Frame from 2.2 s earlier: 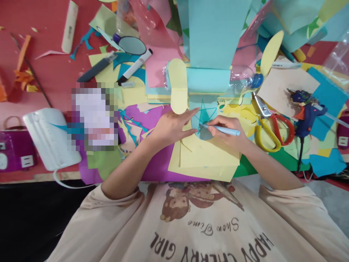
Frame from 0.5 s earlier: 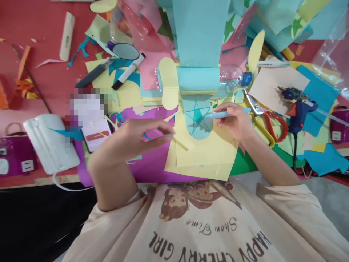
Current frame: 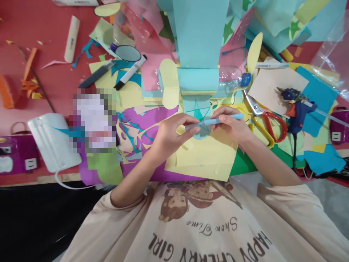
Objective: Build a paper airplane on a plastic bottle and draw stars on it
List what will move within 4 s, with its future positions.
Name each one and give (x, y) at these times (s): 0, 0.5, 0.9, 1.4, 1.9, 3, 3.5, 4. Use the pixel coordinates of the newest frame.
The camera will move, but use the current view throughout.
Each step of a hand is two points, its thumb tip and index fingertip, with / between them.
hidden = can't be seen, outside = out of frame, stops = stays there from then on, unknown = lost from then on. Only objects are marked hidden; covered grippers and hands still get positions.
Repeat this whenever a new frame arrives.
light blue marker: (219, 121) (218, 125) (168, 118) (128, 81) stops
dark gray marker: (97, 76) (97, 76) (97, 76) (101, 66) (104, 102) (229, 114) (218, 121) (214, 123)
left hand: (199, 127)/(198, 125) (203, 130)/(202, 131) (153, 122)/(152, 120) (107, 74)/(100, 60) (105, 101)/(97, 83) (181, 119)/(186, 110) (190, 118)/(197, 106) (187, 116)/(196, 106)
right hand: (218, 116)/(213, 119) (214, 126)/(209, 126) (230, 114)/(208, 113) (223, 110)/(210, 112) (210, 116)/(203, 111) (218, 112)/(210, 114) (205, 122)/(204, 120) (201, 125)/(204, 125)

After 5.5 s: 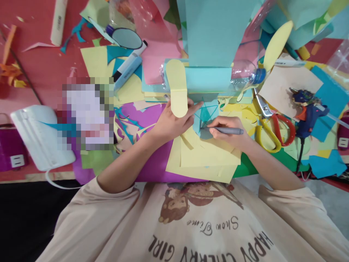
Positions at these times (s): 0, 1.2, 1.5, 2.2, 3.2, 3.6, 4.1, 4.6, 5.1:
dark gray marker: (225, 130) (226, 126) (226, 129) (227, 126) (223, 135) (240, 117) (230, 114) (226, 116) (227, 115)
right hand: (209, 131)/(210, 133) (211, 124)/(210, 126) (210, 129)/(211, 132) (212, 123)/(212, 127) (209, 133)/(210, 137) (218, 111)/(215, 116) (205, 113)/(216, 120) (205, 116)/(218, 122) (207, 115)/(221, 121)

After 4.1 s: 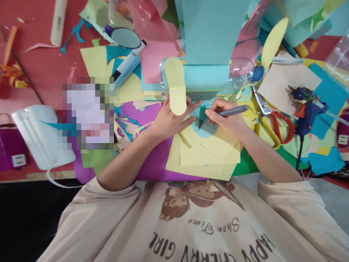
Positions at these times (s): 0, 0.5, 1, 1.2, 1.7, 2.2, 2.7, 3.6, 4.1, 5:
dark gray marker: (229, 112) (224, 114) (225, 113) (226, 112) (227, 113) (236, 107) (226, 112) (235, 108) (230, 111) (233, 110)
right hand: (204, 111)/(215, 118) (204, 114)/(217, 120) (206, 113)/(219, 119) (207, 114)/(219, 119) (212, 120)/(221, 122) (212, 112)/(225, 118) (206, 112)/(219, 119) (214, 108)/(226, 115) (212, 113)/(226, 117) (210, 108)/(223, 118)

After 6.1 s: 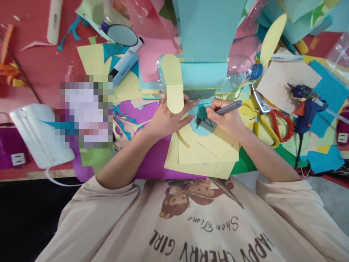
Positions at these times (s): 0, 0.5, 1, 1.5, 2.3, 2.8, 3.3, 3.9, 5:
dark gray marker: (225, 110) (225, 110) (226, 109) (228, 108) (233, 107) (229, 109) (233, 106) (228, 110) (228, 109)

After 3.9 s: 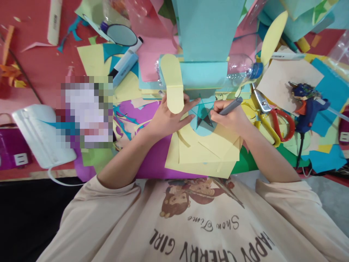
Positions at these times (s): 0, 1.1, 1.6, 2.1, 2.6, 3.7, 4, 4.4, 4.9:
dark gray marker: (228, 109) (229, 108) (228, 108) (229, 106) (230, 106) (224, 102) (224, 103) (224, 105) (227, 105)
left hand: (192, 114)/(198, 100) (192, 115)/(198, 100) (192, 115)/(198, 100) (192, 114)/(198, 100) (192, 115)/(198, 100) (189, 110)/(194, 93) stops
right hand: (211, 114)/(224, 118) (211, 114)/(224, 117) (212, 115)/(224, 117) (214, 116)/(226, 119) (214, 115)/(225, 118) (208, 98)/(208, 98) (208, 99)/(208, 102) (209, 103)/(208, 107) (212, 102)/(211, 106)

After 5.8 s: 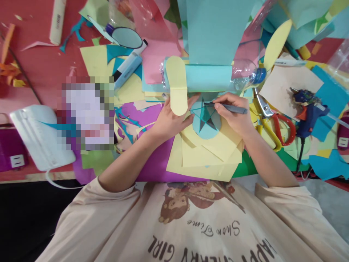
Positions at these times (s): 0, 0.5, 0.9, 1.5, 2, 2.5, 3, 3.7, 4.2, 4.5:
dark gray marker: (228, 108) (230, 107) (227, 108) (229, 108) (230, 108) (231, 108) (235, 106) (233, 107) (236, 106) (249, 110)
right hand: (214, 104)/(214, 107) (214, 102)/(213, 105) (212, 105)/(212, 108) (214, 106)/(213, 110) (214, 105)/(213, 108) (215, 104)/(214, 107) (214, 101)/(217, 110) (213, 103)/(218, 113) (216, 105)/(222, 114) (228, 103)/(226, 107)

